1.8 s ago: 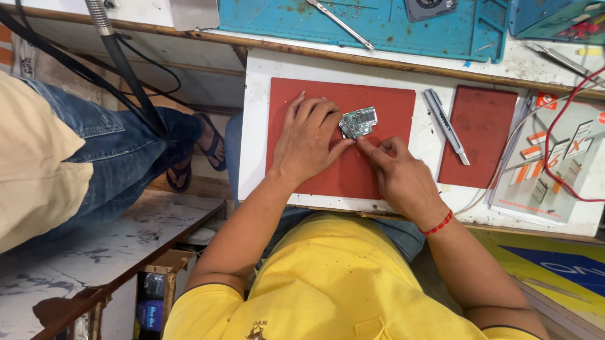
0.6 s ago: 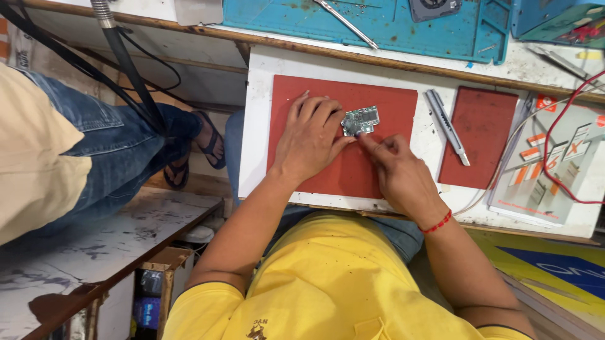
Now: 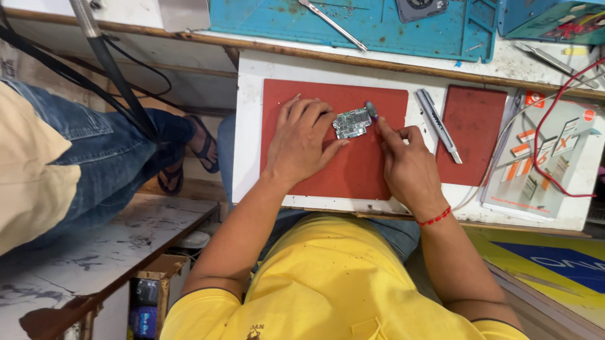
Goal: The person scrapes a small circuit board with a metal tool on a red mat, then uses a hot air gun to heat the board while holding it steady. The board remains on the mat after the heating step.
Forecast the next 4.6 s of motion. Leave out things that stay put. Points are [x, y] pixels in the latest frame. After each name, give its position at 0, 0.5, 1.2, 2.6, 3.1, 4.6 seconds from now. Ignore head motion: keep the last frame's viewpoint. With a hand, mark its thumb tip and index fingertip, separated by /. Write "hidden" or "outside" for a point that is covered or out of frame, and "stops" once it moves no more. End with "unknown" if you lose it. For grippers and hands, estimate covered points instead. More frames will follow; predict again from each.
purple and teal toothbrush: [377, 119] [370, 124] [368, 125] [362, 135] [353, 136] [359, 135]
right hand: [386, 148]/[379, 124] [385, 153]/[371, 126] [384, 154]/[367, 124] [374, 156]/[362, 132] [377, 160]/[354, 133] [383, 160]/[362, 134]

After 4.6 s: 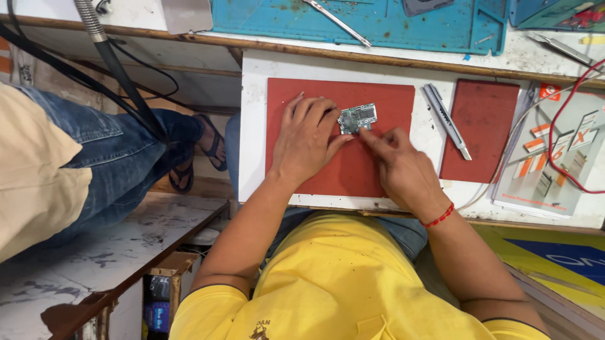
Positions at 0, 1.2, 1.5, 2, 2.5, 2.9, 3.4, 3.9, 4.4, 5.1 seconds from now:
purple and teal toothbrush: [361, 131] [357, 135] [367, 131] [370, 122] [364, 116] [355, 130] [363, 124] [382, 121] stops
right hand: [386, 156]/[364, 130] [381, 157]/[363, 132] [388, 156]/[369, 130] [392, 152]/[373, 122] [382, 144]/[369, 119] [377, 156]/[357, 129] [383, 151]/[365, 125] [388, 147]/[374, 119] [390, 144]/[376, 117] [386, 150]/[371, 123]

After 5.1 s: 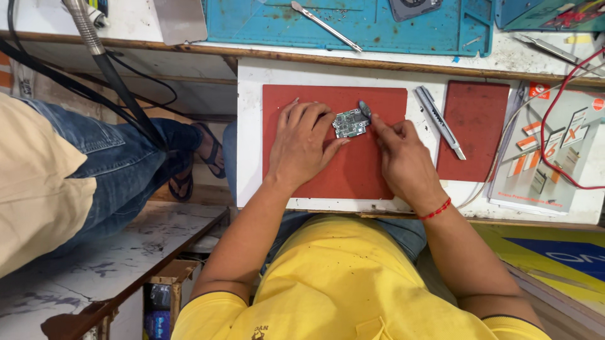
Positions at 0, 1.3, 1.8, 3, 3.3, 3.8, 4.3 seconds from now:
purple and teal toothbrush: [372, 118] [415, 125] [435, 118] stops
black hot air gun with hose: [76, 8] hidden [328, 132] [278, 156] [281, 152] [290, 158] [288, 158]
right hand: [381, 151]/[365, 125] [405, 139]/[422, 121] [344, 144]/[355, 115] [378, 134]/[377, 100] [377, 133]/[370, 101] [367, 130]/[366, 103] [367, 133]/[364, 107]

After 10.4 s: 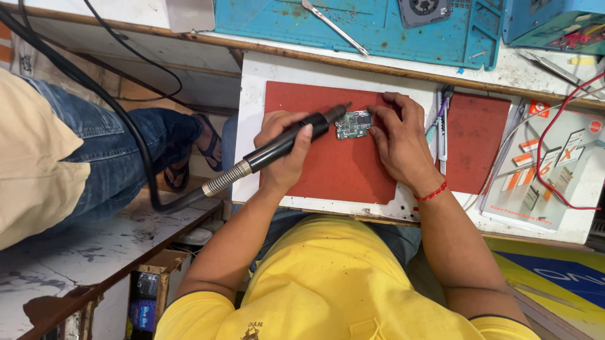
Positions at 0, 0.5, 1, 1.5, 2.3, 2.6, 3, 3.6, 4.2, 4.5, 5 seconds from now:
black hot air gun with hose: [287, 143] [293, 152] [295, 156] [295, 151] [289, 145] [296, 151] [294, 147] [295, 148] [294, 147] [298, 152] [298, 151]
left hand: [316, 133]/[308, 121] [317, 136]/[312, 125] [321, 141]/[317, 130] [322, 140]/[317, 128] [317, 132]/[311, 120] [320, 137]/[316, 125] [323, 131]/[316, 121] [325, 133]/[320, 120] [323, 131]/[318, 119] [324, 137]/[319, 125] [325, 140]/[318, 127]

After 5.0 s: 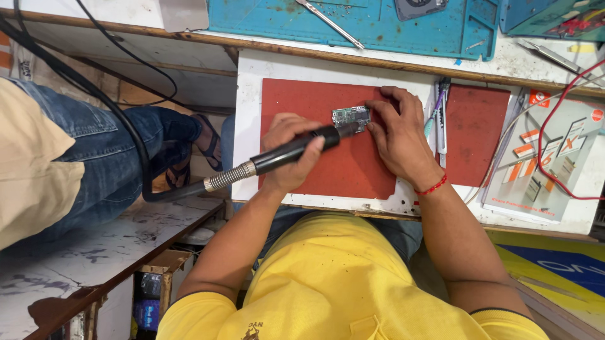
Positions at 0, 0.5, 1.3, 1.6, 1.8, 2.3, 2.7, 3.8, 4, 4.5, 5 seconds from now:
left hand: [321, 138]/[314, 125] [319, 137]/[314, 124] [311, 130]/[305, 119] [315, 137]/[312, 126] [312, 131]/[308, 120] [319, 133]/[314, 121] [315, 131]/[309, 119] [315, 136]/[311, 124] [316, 136]/[312, 125] [313, 138]/[309, 127] [316, 134]/[310, 123]

